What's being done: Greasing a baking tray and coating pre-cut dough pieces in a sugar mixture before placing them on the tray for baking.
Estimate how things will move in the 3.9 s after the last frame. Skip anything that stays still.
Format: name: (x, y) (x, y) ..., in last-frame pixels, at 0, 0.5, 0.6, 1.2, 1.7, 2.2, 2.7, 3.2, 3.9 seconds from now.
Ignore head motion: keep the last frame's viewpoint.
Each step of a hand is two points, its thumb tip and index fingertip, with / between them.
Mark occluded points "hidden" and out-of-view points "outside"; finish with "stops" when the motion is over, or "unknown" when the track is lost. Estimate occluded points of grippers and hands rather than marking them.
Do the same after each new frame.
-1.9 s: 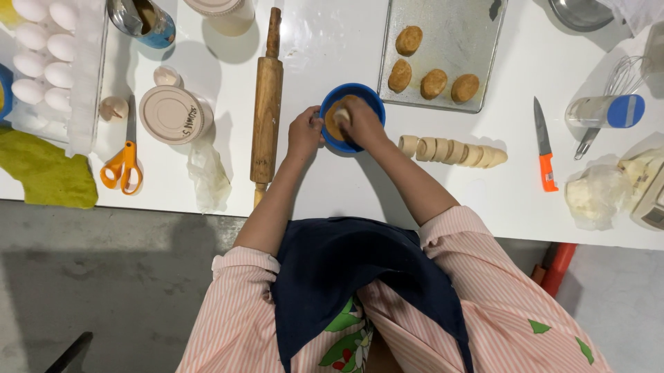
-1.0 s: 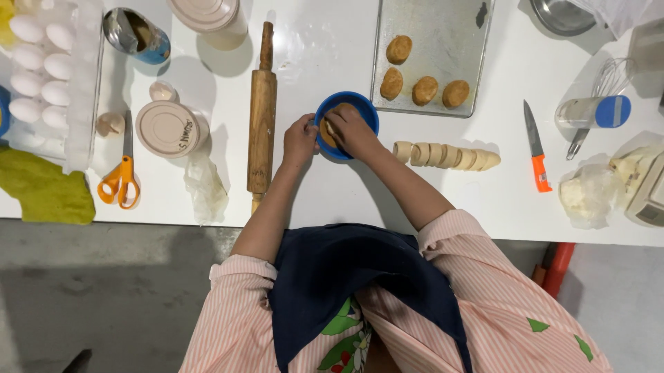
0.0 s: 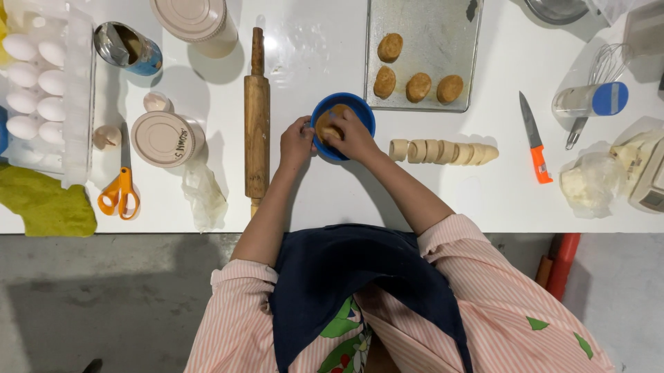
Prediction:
sugar-coated dough piece: (330, 134) (333, 142) (335, 144) (338, 121) (344, 115) (341, 124) (338, 119) (334, 126) (333, 135)
right hand: (327, 137)/(329, 119) (330, 151)/(332, 133) (335, 148)/(336, 128) (338, 133)/(335, 111) (325, 144)/(315, 127) (334, 126)/(334, 121) (343, 123)/(340, 104) (331, 134)/(333, 117) (333, 144)/(332, 125)

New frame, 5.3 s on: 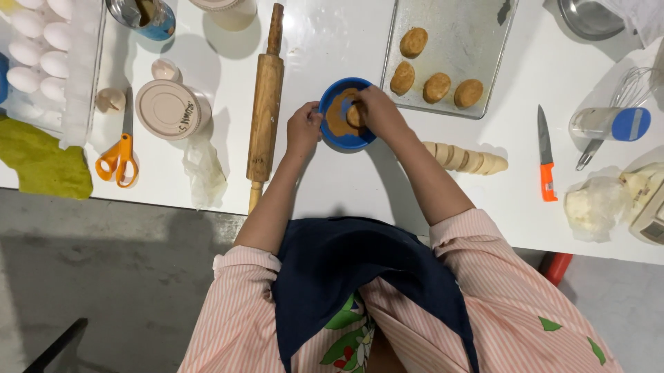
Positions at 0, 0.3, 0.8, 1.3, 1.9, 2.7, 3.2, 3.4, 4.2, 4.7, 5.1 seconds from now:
sugar-coated dough piece: (355, 115) (354, 120) (408, 77) (452, 40) (452, 44) (465, 41) (460, 33) (466, 34) stops
cut dough piece: (413, 146) (413, 146) (413, 146) (413, 146) (413, 146) (413, 146) (413, 146) (413, 146) (415, 138) (417, 133) (373, 112)
blue bowl: (350, 114) (355, 112) (362, 108) (367, 102) stops
sugar-coated dough piece: (413, 42) (413, 42) (413, 42) (413, 42) (413, 42) (424, 33) (431, 25) stops
left hand: (320, 114)/(322, 106) (321, 112)/(323, 104) (321, 107)/(321, 100) (310, 101)/(306, 96) (311, 106)/(306, 98) (312, 106)/(307, 100) (313, 104)/(308, 98) (312, 104)/(307, 97) (315, 102)/(310, 95) stops
right hand: (360, 111)/(357, 99) (357, 121)/(354, 105) (404, 81)/(409, 71) (450, 42)/(458, 28) (446, 58)/(450, 36) (420, 54)/(425, 16) (445, 51)/(465, 20) (446, 65)/(455, 44) (408, 136)/(409, 129) (411, 136)/(419, 127) (369, 115)/(375, 98)

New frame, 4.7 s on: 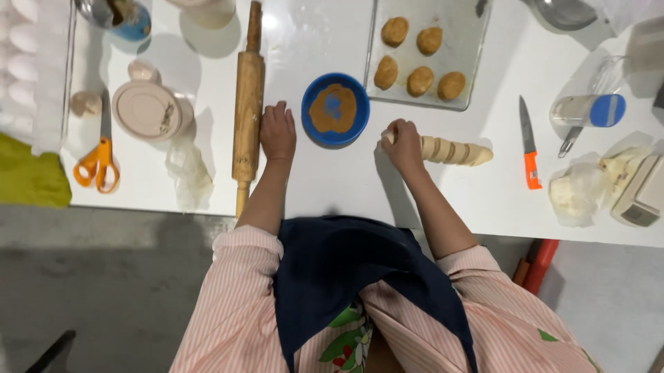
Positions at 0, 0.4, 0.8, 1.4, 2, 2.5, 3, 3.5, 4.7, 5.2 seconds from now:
cut dough piece: (389, 137) (342, 117) (338, 123) (337, 123) (320, 117) (324, 107) (332, 114) (330, 116) (324, 120) (323, 118)
left hand: (289, 109)/(284, 103) (289, 110)/(283, 104) (290, 109)/(285, 103) (296, 104)/(297, 104) (307, 108)/(306, 103) (308, 108)/(307, 104) (309, 109)/(309, 105) stops
right hand: (384, 140)/(391, 131) (338, 121)/(344, 104) (346, 121)/(343, 114) (342, 128)/(336, 108) (322, 128)/(323, 115) (330, 113)/(333, 98) (327, 122)/(334, 98) (329, 124)/(336, 105) (325, 131)/(322, 107) (320, 123)/(323, 100)

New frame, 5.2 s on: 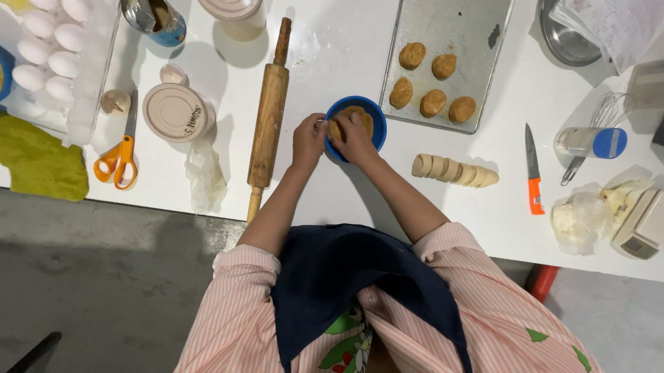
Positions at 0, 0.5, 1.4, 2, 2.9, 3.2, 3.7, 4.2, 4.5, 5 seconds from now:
cut dough piece: (335, 131) (351, 135) (343, 138) (342, 139) (343, 136) (341, 130) (343, 133) (343, 125) (346, 126) (341, 123)
right hand: (332, 136)/(337, 114) (349, 149)/(344, 123) (339, 148)/(341, 126) (341, 149)/(344, 132) (339, 145)/(343, 128) (337, 140)/(343, 119) (345, 143)/(347, 125) (343, 136)/(350, 119) (342, 132)/(349, 115) (338, 129)/(345, 113)

